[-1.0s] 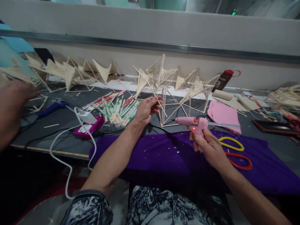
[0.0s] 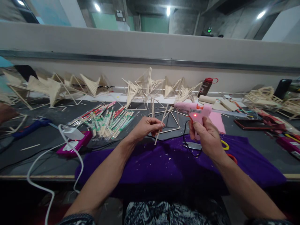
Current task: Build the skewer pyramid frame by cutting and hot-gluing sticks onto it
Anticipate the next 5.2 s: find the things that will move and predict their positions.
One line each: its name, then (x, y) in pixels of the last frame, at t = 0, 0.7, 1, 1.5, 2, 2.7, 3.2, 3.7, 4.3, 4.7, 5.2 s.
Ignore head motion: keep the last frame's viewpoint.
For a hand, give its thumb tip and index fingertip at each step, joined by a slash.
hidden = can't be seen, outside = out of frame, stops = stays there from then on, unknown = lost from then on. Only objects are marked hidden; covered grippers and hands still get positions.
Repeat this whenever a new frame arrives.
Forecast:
pink hot glue gun: (194, 112) (194, 112) (195, 114) (223, 107) (222, 115) (219, 118) (217, 120) stops
thin wooden stick: (161, 125) (161, 125) (157, 122) (159, 120) (159, 122) (157, 120) (157, 116) (160, 105) stops
left hand: (163, 126)/(164, 127) (163, 126)/(164, 128) (160, 121)/(161, 122) (162, 121)/(162, 122) (162, 122)/(162, 122) (160, 118)/(160, 121) (160, 119)/(159, 121) (150, 100)/(150, 97) (154, 100)/(155, 99) stops
right hand: (194, 123)/(192, 127) (194, 123)/(192, 126) (198, 123)/(193, 125) (231, 111)/(226, 112) (227, 120)/(225, 116) unknown

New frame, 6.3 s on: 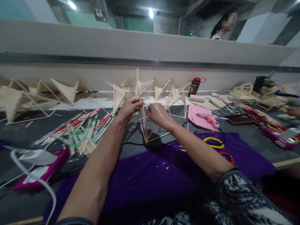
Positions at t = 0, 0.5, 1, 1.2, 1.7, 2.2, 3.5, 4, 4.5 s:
left hand: (146, 103)/(144, 101) (146, 102)/(145, 101) (144, 103)/(145, 103) (145, 103)/(145, 102) (145, 103)/(146, 103) (146, 103)/(146, 103) (146, 105)/(145, 101) (146, 132)/(145, 129) (149, 139)/(151, 136)
right hand: (150, 112)/(147, 113) (149, 112)/(147, 113) (151, 114)/(149, 116) (152, 114)/(148, 115) (151, 114)/(148, 114) (148, 114)/(146, 115) (148, 113)/(147, 114) (147, 115)/(149, 119) (145, 118)/(146, 120)

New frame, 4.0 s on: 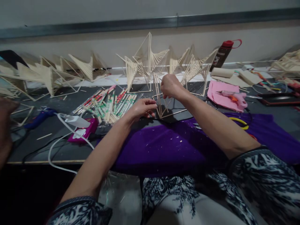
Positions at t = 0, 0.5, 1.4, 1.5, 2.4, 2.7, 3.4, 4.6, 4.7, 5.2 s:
thin wooden stick: (162, 87) (159, 87) (158, 88) (158, 88) (158, 88) (158, 88) (159, 93) stops
left hand: (159, 106)/(158, 104) (161, 113)/(164, 111) (163, 112)/(164, 111) (163, 111)/(164, 111) stops
right hand: (160, 90)/(163, 94) (158, 92)/(159, 95) (159, 93)/(158, 97) (159, 93)/(158, 97) (157, 94)/(157, 96) (158, 93)/(157, 96) (164, 115)/(164, 117) (162, 115)/(162, 117) (162, 115)/(163, 117) (172, 92)/(170, 95)

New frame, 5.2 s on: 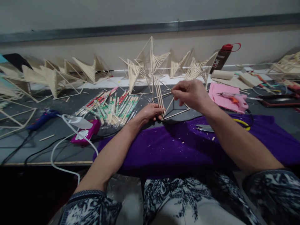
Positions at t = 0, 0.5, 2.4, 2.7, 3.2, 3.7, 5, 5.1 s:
thin wooden stick: (160, 93) (160, 93) (160, 93) (160, 93) (160, 93) (160, 93) (183, 87) (189, 87)
left hand: (165, 110)/(165, 113) (165, 111)/(165, 113) (165, 110)/(166, 111) (166, 111)/(166, 111) (166, 111)/(166, 110) (173, 110)/(173, 109) (190, 93)/(188, 94) (178, 87)/(178, 86)
right hand: (175, 93)/(172, 96) (159, 81)/(159, 80) unknown

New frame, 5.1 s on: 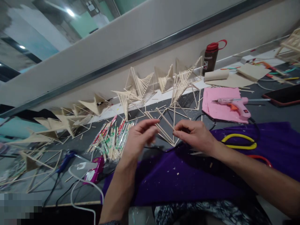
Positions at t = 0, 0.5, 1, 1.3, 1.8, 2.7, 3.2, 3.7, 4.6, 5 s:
thin wooden stick: (168, 122) (160, 116) (161, 118) (160, 119) (160, 119) (160, 119) (160, 119) (160, 119) (162, 119) (163, 122)
left hand: (156, 127)/(157, 122) (148, 119)/(147, 110) (148, 115)/(148, 111) (147, 116)/(146, 111) (144, 112)/(145, 110) (147, 112)/(146, 111) (146, 111)/(148, 110) (146, 111)/(148, 110) (147, 119)/(146, 110) (139, 116)/(139, 112)
right hand: (175, 132)/(176, 135) (168, 120)/(167, 121) (169, 120)/(169, 122) (169, 121)/(169, 123) (168, 122)/(168, 124) (169, 122)/(168, 124) (168, 123)/(168, 125) (171, 125)/(169, 128) (168, 123)/(166, 125) (167, 126)/(165, 130)

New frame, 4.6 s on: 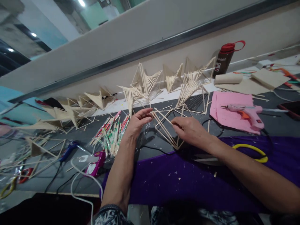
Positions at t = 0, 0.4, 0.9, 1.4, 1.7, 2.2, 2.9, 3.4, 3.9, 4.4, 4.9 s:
pink hot glue gun: (247, 112) (247, 112) (247, 112) (247, 112) (247, 112) (247, 112) (249, 111) (250, 110) (271, 91) (227, 108) (204, 127)
thin wooden stick: (168, 121) (168, 124) (163, 128) (156, 129) (170, 116) (163, 120) (160, 136) (155, 134) (161, 136) (170, 146) (179, 154)
left hand: (152, 119)/(152, 110) (145, 115)/(145, 110) (147, 115)/(148, 114) (143, 125)/(141, 126) (167, 199)/(163, 199) (155, 137)/(155, 133) (159, 132)/(161, 127) (151, 126)/(156, 122) (161, 130)/(165, 126) (169, 139)/(176, 136) (179, 148)/(187, 146)
right hand: (175, 126)/(172, 128) (174, 129)/(171, 132) (172, 134)/(167, 136) (170, 135)/(169, 137) (177, 122)/(176, 125) (173, 127)/(171, 129) (231, 116)/(228, 122) (253, 116)/(261, 121) (273, 104)/(272, 101) (228, 127)/(219, 115) (211, 134)/(209, 139)

